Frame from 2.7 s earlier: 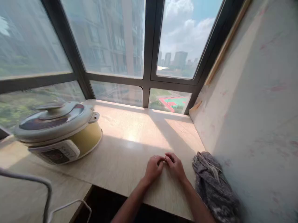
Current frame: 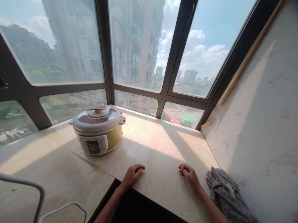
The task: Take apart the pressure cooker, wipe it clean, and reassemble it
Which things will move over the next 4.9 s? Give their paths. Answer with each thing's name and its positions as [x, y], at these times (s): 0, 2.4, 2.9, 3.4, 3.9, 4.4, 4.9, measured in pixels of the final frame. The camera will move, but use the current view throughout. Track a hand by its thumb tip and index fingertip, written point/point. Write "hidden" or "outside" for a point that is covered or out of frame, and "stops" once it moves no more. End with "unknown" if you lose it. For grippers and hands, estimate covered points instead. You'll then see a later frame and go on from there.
cream and yellow pressure cooker body: [100, 137] [101, 137] [106, 142] [113, 146] [122, 149] [132, 152] [144, 158]
round pressure cooker lid with handle: [97, 116] [99, 118] [103, 121] [112, 123] [121, 126] [132, 129] [147, 134]
left hand: [142, 169]/[145, 170] [74, 122]/[76, 124] [80, 125]/[81, 126] [90, 127]/[90, 128] [100, 126]/[100, 127] [110, 127]/[111, 128] [124, 130]/[125, 131]
right hand: [182, 170]/[182, 172] [122, 122]/[122, 124] [125, 125]/[128, 129] [133, 131]/[138, 134] [142, 135]/[146, 139] [152, 140]/[158, 146] [170, 148]/[174, 155]

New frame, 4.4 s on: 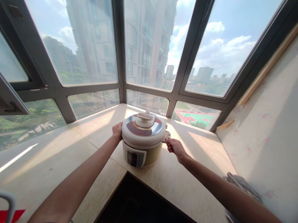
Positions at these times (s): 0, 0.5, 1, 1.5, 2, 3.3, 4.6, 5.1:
cream and yellow pressure cooker body: [143, 148] [156, 155] [173, 163] [187, 170] [198, 174] [169, 159] stops
round pressure cooker lid with handle: [144, 126] [157, 131] [174, 137] [189, 144] [200, 149] [170, 137] stops
left hand: [124, 124]/[125, 124] [136, 127]/[137, 128] [149, 131]/[150, 133] [161, 134]/[160, 137] [167, 137]/[168, 141] [145, 129]/[145, 133] [142, 130]/[142, 134] [145, 128]/[145, 133]
right hand: [163, 138]/[169, 144] [182, 146]/[186, 154] [206, 156]/[208, 164] [226, 166]/[226, 173] [242, 171]/[239, 178] [199, 149]/[198, 158] [200, 152]/[203, 161] [201, 153]/[203, 162]

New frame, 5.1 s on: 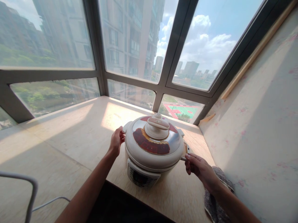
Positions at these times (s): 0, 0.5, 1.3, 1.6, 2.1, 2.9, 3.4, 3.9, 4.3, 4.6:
right hand: [185, 154]/[187, 163] [195, 141]/[195, 140] [151, 125]/[150, 117] [151, 124]/[150, 116] [150, 123]/[151, 116] [149, 123]/[152, 118] stops

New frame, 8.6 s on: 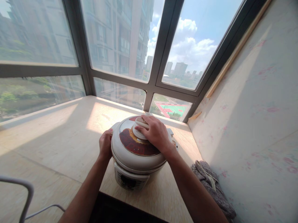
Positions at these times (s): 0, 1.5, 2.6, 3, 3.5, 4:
round pressure cooker lid with handle: [140, 137] [140, 137] [141, 137] [143, 135] [158, 122] [183, 103]
right hand: [137, 127]/[140, 118] [137, 124]/[148, 119] [134, 123]/[146, 122] [137, 120]/[148, 120] [155, 104]/[164, 114] [185, 86]/[191, 100]

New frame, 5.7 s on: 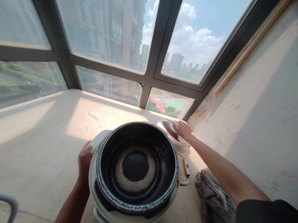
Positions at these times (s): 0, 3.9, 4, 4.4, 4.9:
cream and yellow pressure cooker body: [135, 183] outside stops
round pressure cooker lid with handle: [175, 132] [195, 152] stops
black inner pot: [137, 166] [139, 162] [147, 168] hidden hidden
left hand: [96, 144]/[94, 151] [116, 168]/[106, 148] [116, 184]/[97, 122] unknown
right hand: [173, 122]/[178, 126] [171, 161]/[171, 140] [190, 153]/[188, 128] unknown

